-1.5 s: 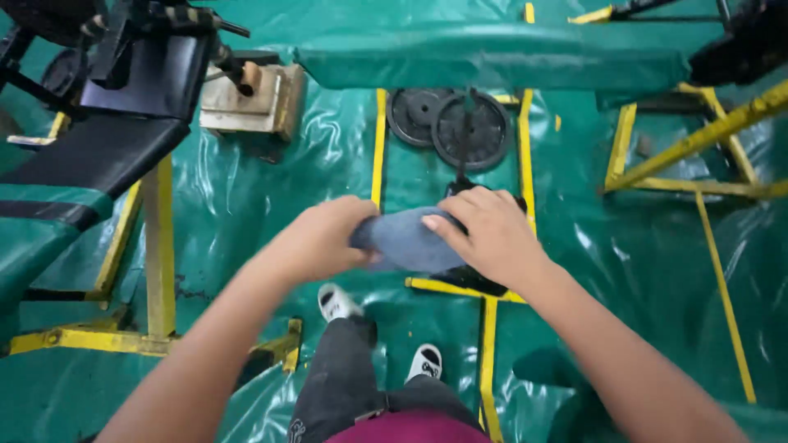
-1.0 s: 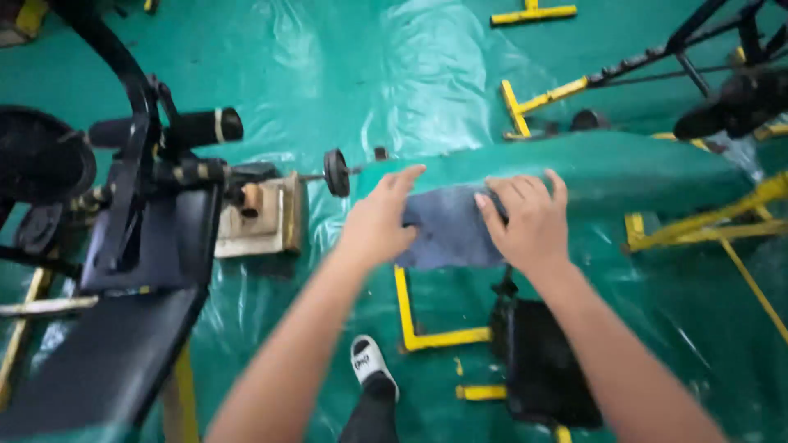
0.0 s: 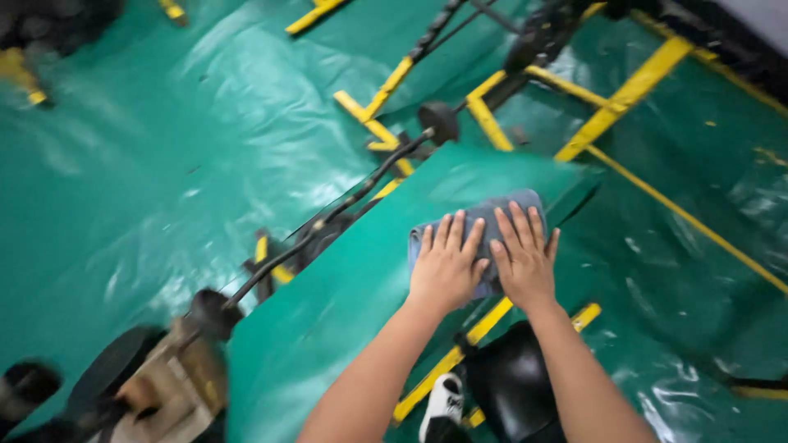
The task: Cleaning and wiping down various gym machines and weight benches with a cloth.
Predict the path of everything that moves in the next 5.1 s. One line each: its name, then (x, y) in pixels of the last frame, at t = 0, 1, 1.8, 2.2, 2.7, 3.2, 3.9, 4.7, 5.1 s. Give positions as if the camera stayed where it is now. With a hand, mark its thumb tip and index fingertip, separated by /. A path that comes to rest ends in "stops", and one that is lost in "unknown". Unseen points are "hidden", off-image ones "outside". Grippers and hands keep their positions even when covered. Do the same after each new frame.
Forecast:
blue-grey cleaning cloth: (478, 234) (518, 200) (265, 379) (307, 356) (310, 283) (299, 306) outside outside outside
left hand: (487, 264)/(481, 220) (515, 224)/(498, 186) (252, 412)/(248, 372) (301, 384)/(298, 340) (311, 296)/(299, 278) (304, 321)/(286, 306) outside outside outside
right hand: (496, 246)/(501, 213) (525, 207)/(538, 177) (242, 404)/(264, 357) (297, 373)/(325, 330) (309, 287)/(320, 259) (311, 314)/(309, 289) outside outside outside

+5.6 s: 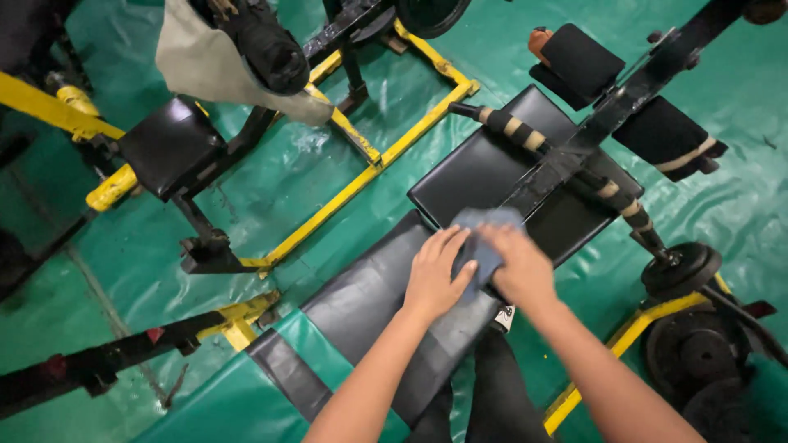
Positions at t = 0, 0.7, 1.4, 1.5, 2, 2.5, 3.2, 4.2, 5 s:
blue-grey cleaning cloth: (484, 242) (489, 224) (504, 372) (499, 366) (527, 320) (642, 191) (650, 113) outside outside
left hand: (473, 269)/(466, 233) (475, 295)/(468, 250) (455, 352)/(444, 275) (456, 338)/(455, 285) (541, 321)/(517, 289) (659, 158)/(631, 143) (621, 137)/(602, 117) outside outside
right hand: (498, 267)/(483, 230) (512, 268)/(491, 229) (524, 361)/(507, 332) (530, 368)/(512, 332) (527, 343)/(543, 284) (689, 176)/(691, 155) (637, 89)/(637, 69) outside outside

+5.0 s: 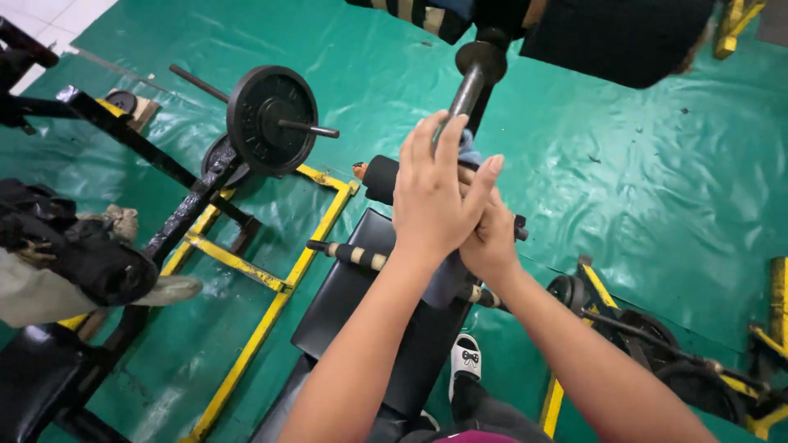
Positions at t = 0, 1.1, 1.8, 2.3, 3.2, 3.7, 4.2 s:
blue-grey cleaning cloth: (458, 197) (711, 105) (695, 62) (698, 82) (688, 75) (696, 5) (614, 133)
left hand: (498, 163)/(462, 117) (660, 127)/(672, 84) (655, 79)/(668, 40) (642, 78)/(669, 40) (639, 84)/(662, 46) (626, 116)/(623, 91) (600, 154)/(569, 143)
right hand: (461, 199)/(452, 169) (709, 97)/(732, 68) (693, 74)/(707, 39) (693, 89)/(713, 56) (673, 85)/(692, 48) (681, 46)/outside (624, 109)/(603, 99)

